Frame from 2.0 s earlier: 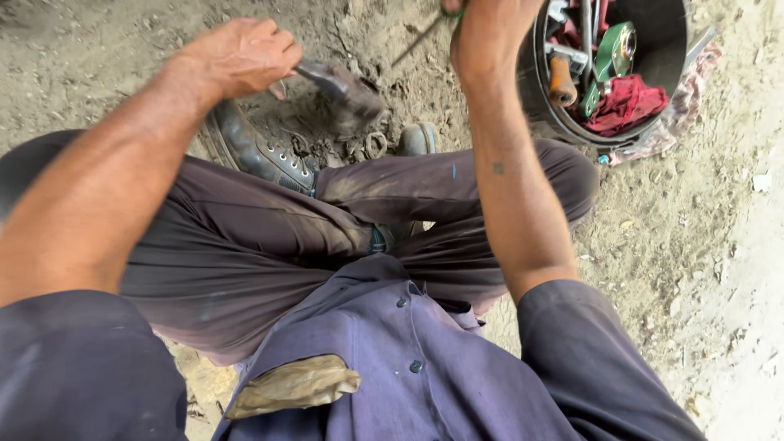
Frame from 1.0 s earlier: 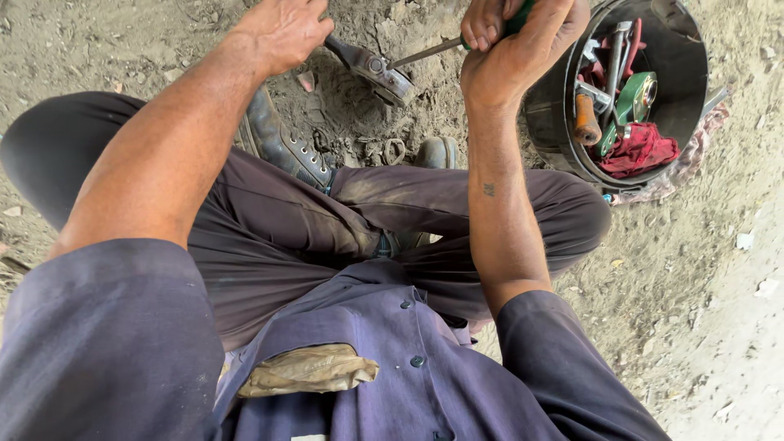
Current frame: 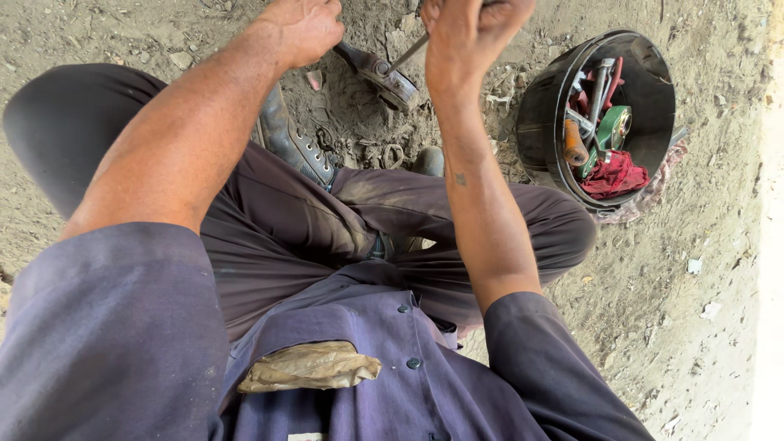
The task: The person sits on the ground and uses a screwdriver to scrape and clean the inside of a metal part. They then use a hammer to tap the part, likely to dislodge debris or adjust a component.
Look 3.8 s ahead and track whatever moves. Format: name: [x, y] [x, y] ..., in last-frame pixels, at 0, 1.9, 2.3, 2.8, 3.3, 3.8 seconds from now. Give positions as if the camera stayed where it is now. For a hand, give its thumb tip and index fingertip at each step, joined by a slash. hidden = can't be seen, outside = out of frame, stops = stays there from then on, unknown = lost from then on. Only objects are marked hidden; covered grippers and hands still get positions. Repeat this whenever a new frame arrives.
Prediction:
green-handled screwdriver: [424, 39] [428, 39] [308, 31] [235, 15] outside outside
dirty metal lever with splined hole: [375, 71] [362, 125] [362, 125] [362, 125] [367, 124] [390, 90]
hammer with orange wooden handle: [573, 137] [573, 137] [572, 140] [617, 130] [560, 103] [519, 103]
left hand: [308, 42]/[322, 30] [450, 64]/[447, 53] [384, 93]/[394, 86] [306, 71]/[313, 70] [319, 83]/[316, 70] [326, 62]/[309, 54]
right hand: outside/[459, 7] [558, 108]/[575, 95] [554, 134]/[567, 132] [646, 112]/[627, 117] [565, 116]/[548, 100] [503, 127]/[493, 119]

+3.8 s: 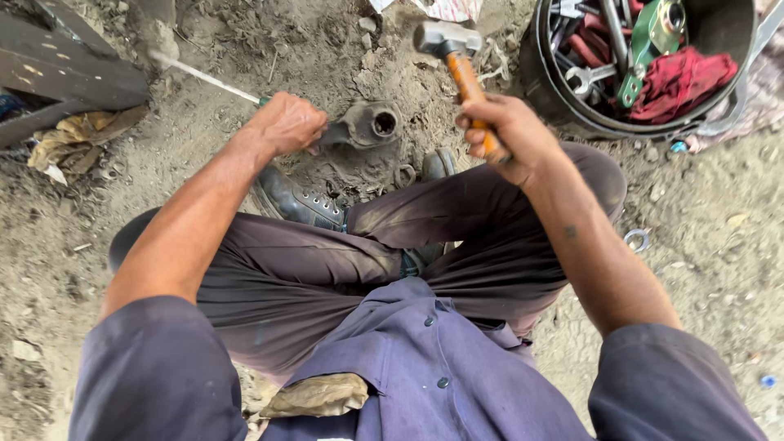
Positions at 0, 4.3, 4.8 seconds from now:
dirty metal lever with splined hole: [358, 126] [365, 146] [365, 146]

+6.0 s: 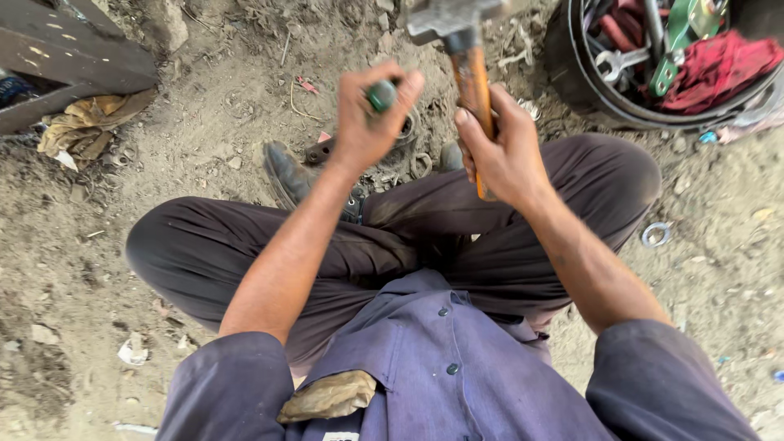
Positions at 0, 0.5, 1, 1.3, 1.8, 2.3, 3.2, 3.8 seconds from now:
green-handled screwdriver: [381, 96] [446, 158] [436, 124] [446, 146] [456, 174] [460, 174] [449, 181] [443, 165]
hammer with orange wooden handle: [469, 74] [523, 203] [498, 201] [520, 209] [531, 180] [517, 168] [518, 197] [497, 195]
left hand: [419, 80]/[408, 105] [479, 138]/[455, 156] [461, 104]/[461, 121] [473, 123]/[461, 136] [490, 178]/[478, 167] [493, 182]/[489, 159] [494, 208]/[499, 190] [481, 185]/[478, 177]
right hand: [457, 112]/[462, 109] [495, 222]/[500, 212] [476, 218]/[477, 218] [507, 222]/[493, 222] [508, 192]/[508, 201] [494, 183]/[495, 182] [489, 212]/[494, 206] [471, 213]/[477, 196]

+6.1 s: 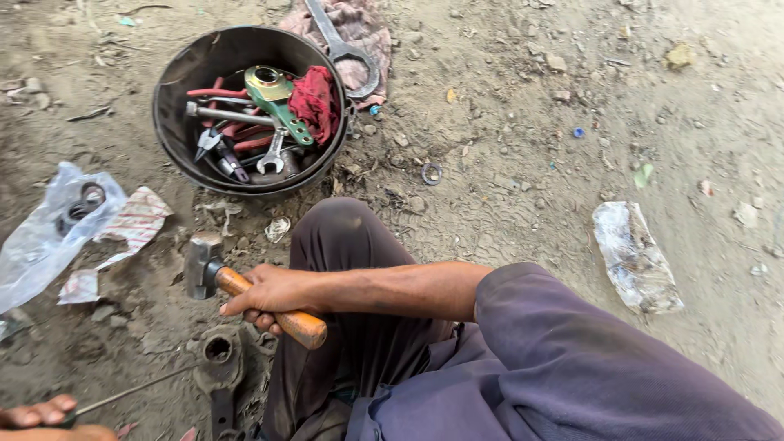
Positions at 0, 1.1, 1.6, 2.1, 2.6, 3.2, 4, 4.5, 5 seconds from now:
green-handled screwdriver: [86, 409] [105, 400] [155, 413] [218, 403] [251, 388] [248, 387] [226, 371] [211, 355] [211, 332]
dirty metal lever with splined hole: [220, 377] [220, 377] [220, 377] [220, 377] [211, 383] [189, 384] [164, 366] [142, 355] [118, 350]
hammer with orange wooden handle: [239, 285] [247, 272] [231, 283] stops
left hand: outside/[9, 406] [100, 384]/[102, 383] [136, 403]/[155, 396] [226, 413]/[232, 404] [265, 371]/[267, 377] [260, 370]/[267, 374] [237, 361]/[243, 368] [226, 344]/[234, 352] [240, 333]/[239, 342]
right hand: [224, 314]/[229, 306] [235, 294]/[245, 297] [221, 304]/[234, 294] [224, 302]/[237, 292] [224, 302]/[238, 292] [228, 295]/[240, 287] stops

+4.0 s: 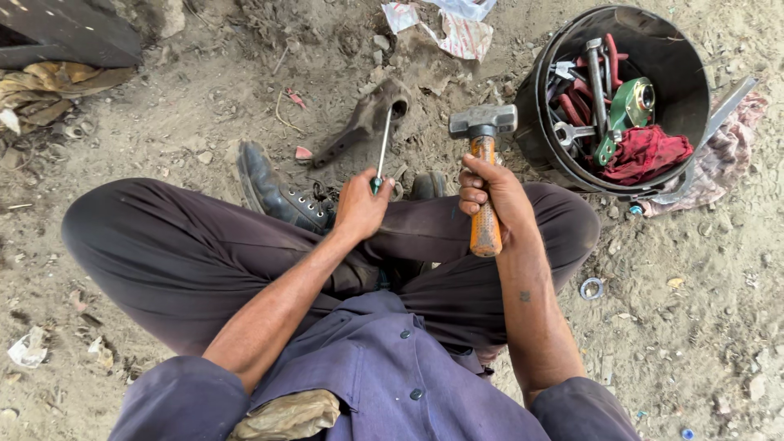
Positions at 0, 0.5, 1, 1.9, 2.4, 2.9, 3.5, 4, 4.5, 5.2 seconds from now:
green-handled screwdriver: [379, 173] [387, 155] [401, 146] [313, 63] [296, 60] [306, 78] [315, 73] [319, 83] [333, 99] [326, 99]
dirty metal lever with splined hole: [366, 120] [370, 98] [366, 77] [366, 77] [366, 77] [363, 78] [364, 86] [371, 90] [371, 110] [378, 108]
hammer with orange wooden handle: [483, 157] [483, 157] [483, 158] [483, 160] [481, 159] [478, 159] [468, 156] [416, 132] [412, 142] [415, 146]
left hand: [391, 180]/[381, 186] [402, 164]/[392, 173] [407, 172]/[396, 172] [284, 85]/[287, 86] [274, 70]/[274, 74] [304, 90]/[300, 81] [309, 83]/[307, 75] [315, 93]/[310, 88] [331, 104]/[322, 105] [323, 106]/[311, 109]
right hand: [471, 157]/[475, 162] [471, 158]/[478, 164] [472, 158]/[470, 162] [472, 157]/[473, 163] [471, 158]/[469, 164] [469, 157]/[466, 165] [454, 157]/[460, 161] [398, 131]/[406, 137] [396, 145]/[403, 148] [396, 151]/[401, 156]

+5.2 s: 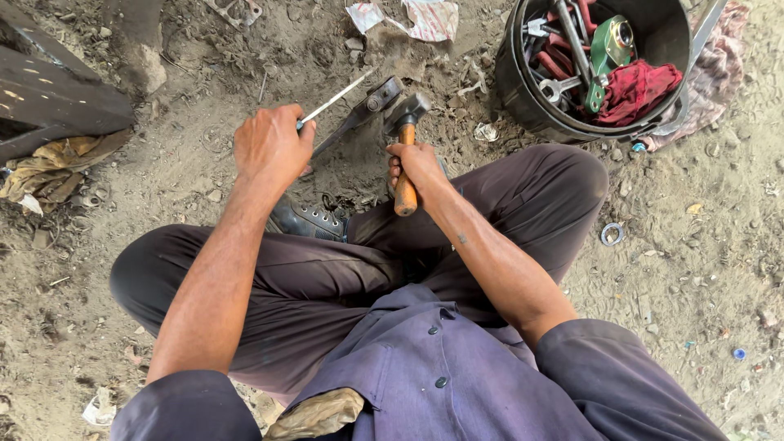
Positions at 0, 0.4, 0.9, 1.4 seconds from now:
green-handled screwdriver: [312, 114] [311, 123] [318, 120] [329, 107]
hammer with orange wooden handle: [407, 138] [418, 111] [418, 118] [409, 108]
left hand: [312, 121]/[300, 127] [311, 132]/[296, 133] [316, 131]/[303, 136] [341, 145]/[310, 122]
right hand: [390, 147]/[395, 152] [403, 111]/[404, 124] [408, 113]/[408, 128] [396, 107]/[399, 120]

